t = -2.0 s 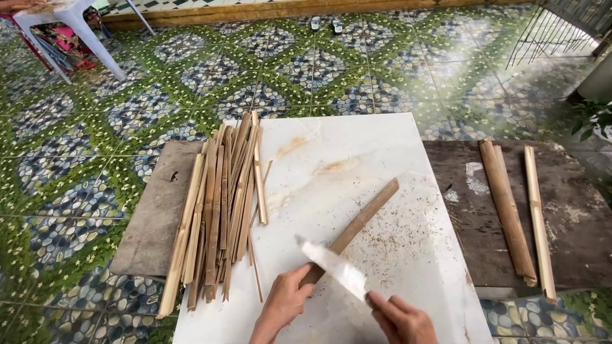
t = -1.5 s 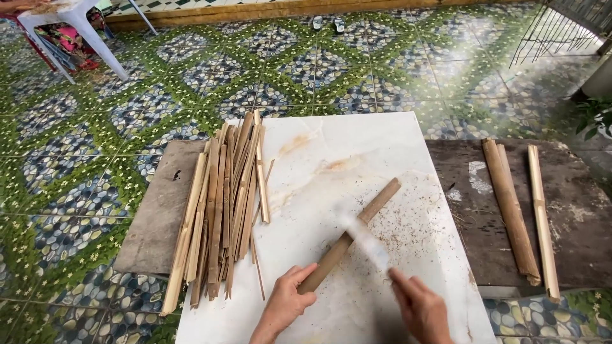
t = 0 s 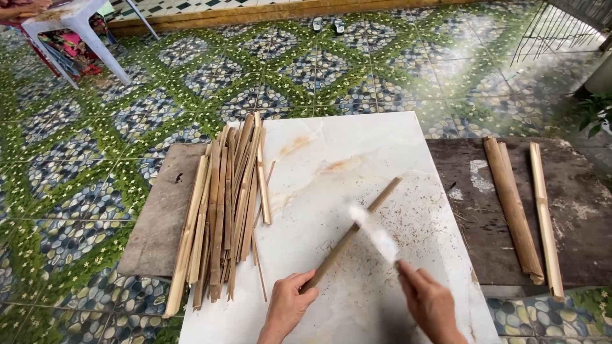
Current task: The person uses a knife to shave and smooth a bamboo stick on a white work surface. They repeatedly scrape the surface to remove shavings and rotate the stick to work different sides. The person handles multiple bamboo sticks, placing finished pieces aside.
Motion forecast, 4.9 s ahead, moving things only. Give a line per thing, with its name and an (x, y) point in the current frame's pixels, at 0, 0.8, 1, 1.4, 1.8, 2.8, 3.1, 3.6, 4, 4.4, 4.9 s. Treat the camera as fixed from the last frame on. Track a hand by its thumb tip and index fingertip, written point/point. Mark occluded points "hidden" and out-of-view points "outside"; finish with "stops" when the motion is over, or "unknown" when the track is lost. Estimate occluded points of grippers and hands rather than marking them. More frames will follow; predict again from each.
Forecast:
split bamboo stick: (350, 236) (348, 243) (346, 246) (345, 247) (347, 242) (350, 242) (351, 241) (354, 240) (353, 246) (352, 243) (346, 242)
kitchen knife with wooden handle: (384, 244) (400, 227) (383, 241) (399, 231) (379, 240) (349, 268) (357, 260) (370, 255) (380, 247) (386, 246) (377, 252)
left hand: (315, 288)/(312, 270) (307, 295)/(306, 275) (305, 295)/(304, 274) (303, 297)/(304, 275) (302, 291)/(306, 277) (303, 291)/(306, 297) (306, 288)/(306, 300) (308, 291)/(312, 305) (308, 294)/(316, 281) (310, 294)/(309, 277) (299, 285)/(302, 271)
right hand: (399, 280)/(397, 263) (416, 265)/(416, 249) (405, 273)/(402, 259) (415, 261)/(413, 247) (403, 270)/(400, 254) (376, 302)/(372, 281) (382, 299)/(379, 277) (392, 290)/(389, 273) (397, 284)/(396, 266) (401, 279)/(398, 265) (395, 290)/(394, 271)

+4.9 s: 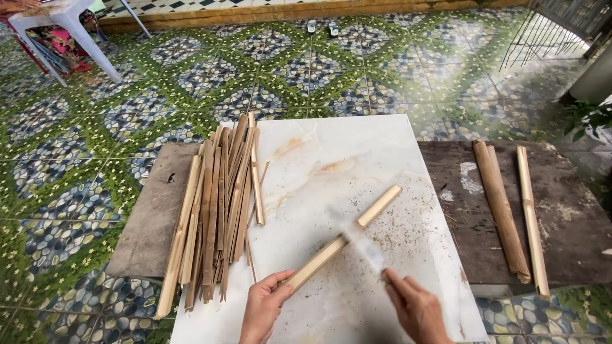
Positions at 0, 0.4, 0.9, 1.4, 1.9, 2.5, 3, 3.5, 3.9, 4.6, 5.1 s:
split bamboo stick: (338, 243) (338, 244) (339, 244) (338, 244) (333, 248) (329, 252) (326, 252) (324, 253) (322, 255) (310, 257) (309, 265)
kitchen knife with wooden handle: (369, 252) (360, 260) (362, 258) (384, 241) (365, 250) (386, 236) (370, 248) (400, 229) (395, 235) (392, 239) (392, 247)
left hand: (292, 286)/(294, 272) (288, 285)/(291, 273) (288, 285)/(289, 274) (287, 285)/(290, 275) (275, 289)/(278, 277) (268, 291)/(271, 280) (264, 292)/(268, 281) (264, 293)/(268, 280) (260, 294)/(263, 282) (282, 279)/(281, 256) (302, 272)/(306, 265)
right hand: (387, 290)/(385, 271) (378, 297)/(377, 276) (382, 295)/(380, 275) (399, 276)/(399, 259) (388, 287)/(386, 269) (402, 271)/(399, 258) (392, 280)/(388, 265) (413, 262)/(415, 249) (411, 269)/(410, 255) (406, 275)/(406, 260) (405, 284)/(405, 270)

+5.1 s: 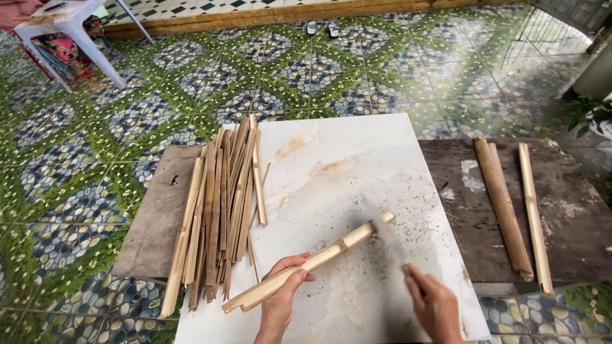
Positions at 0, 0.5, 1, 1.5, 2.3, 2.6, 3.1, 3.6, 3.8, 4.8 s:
split bamboo stick: (310, 264) (272, 250) (242, 257) (236, 253) (245, 249) (246, 251) (226, 249) (245, 249) (249, 249) (234, 253)
kitchen knife with wooden handle: (393, 245) (388, 267) (389, 268) (305, 312) (412, 280) (412, 205) (336, 280) (428, 262) (449, 264) (381, 215)
left hand: (303, 271)/(307, 263) (263, 261)/(258, 257) (227, 267)/(225, 268) (208, 274)/(208, 274) (213, 274)/(209, 277) (213, 275)/(210, 275) (190, 281)/(188, 282) (211, 276)/(208, 278) (215, 276)/(213, 276) (201, 283)/(198, 285)
right hand: (407, 281)/(406, 268) (412, 309)/(410, 293) (424, 296)/(421, 289) (378, 305)/(369, 288) (454, 291)/(447, 276) (441, 220)/(439, 213) (373, 285)/(368, 280) (471, 277)/(466, 261) (493, 274)/(484, 260) (404, 237)/(406, 235)

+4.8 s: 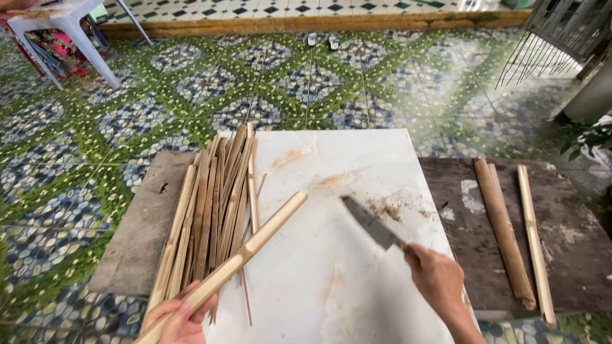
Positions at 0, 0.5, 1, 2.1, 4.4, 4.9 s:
split bamboo stick: (226, 269) (236, 265) (245, 260) (262, 267) (235, 258) hidden
kitchen knife with wooden handle: (381, 233) (345, 279) (407, 322) (409, 266) (389, 246) (391, 189)
right hand: (404, 258)/(406, 256) (377, 295)/(374, 293) (449, 324)/(444, 323) (450, 272)/(442, 262) (429, 257)/(412, 245) (428, 207)/(412, 196)

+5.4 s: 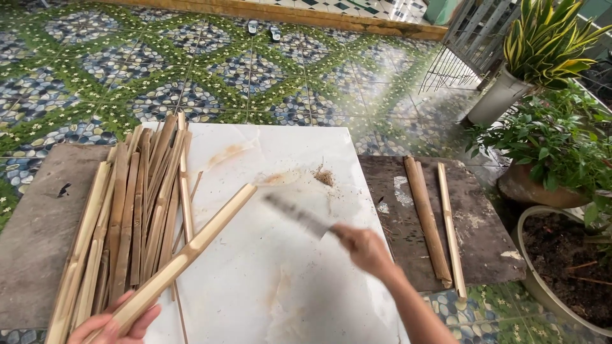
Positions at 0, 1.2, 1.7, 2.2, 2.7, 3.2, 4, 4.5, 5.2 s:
split bamboo stick: hidden (297, 256) (298, 254) (290, 258) (279, 262) (282, 261) (302, 255) (303, 256) (307, 257)
kitchen knife with wooden handle: (310, 223) (351, 250) (299, 277) (331, 258) (360, 248) (317, 265) (281, 298) (301, 284) (292, 311)
right hand: (348, 237)/(331, 230) (353, 295)/(352, 273) (319, 318)/(316, 296) (344, 298)/(340, 277) (362, 284)/(359, 264) (336, 306)/(331, 284) (308, 335)/(300, 312) (316, 328)/(309, 305) outside/(306, 320)

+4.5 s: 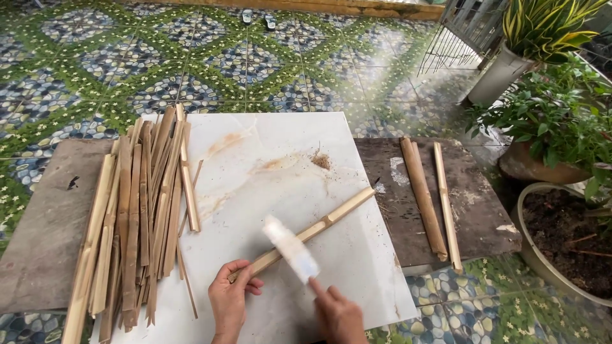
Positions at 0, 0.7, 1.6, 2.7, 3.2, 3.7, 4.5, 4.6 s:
split bamboo stick: (302, 236) (306, 236) (304, 237) (310, 232) (307, 234) (317, 240) (306, 239) (305, 241)
kitchen knife with wooden handle: (300, 261) (292, 285) (305, 263) (311, 247) (311, 247) (311, 247) (305, 271) (327, 253)
left hand: (250, 267)/(249, 264) (252, 268)/(252, 260) (251, 270)/(252, 261) (251, 267)/(251, 257) (251, 267)/(252, 258) (265, 274)/(265, 263) (261, 278)/(257, 266) (260, 279)/(256, 267)
right hand: (317, 303)/(310, 281) (314, 319)/(307, 295) (320, 297)/(311, 278) unknown

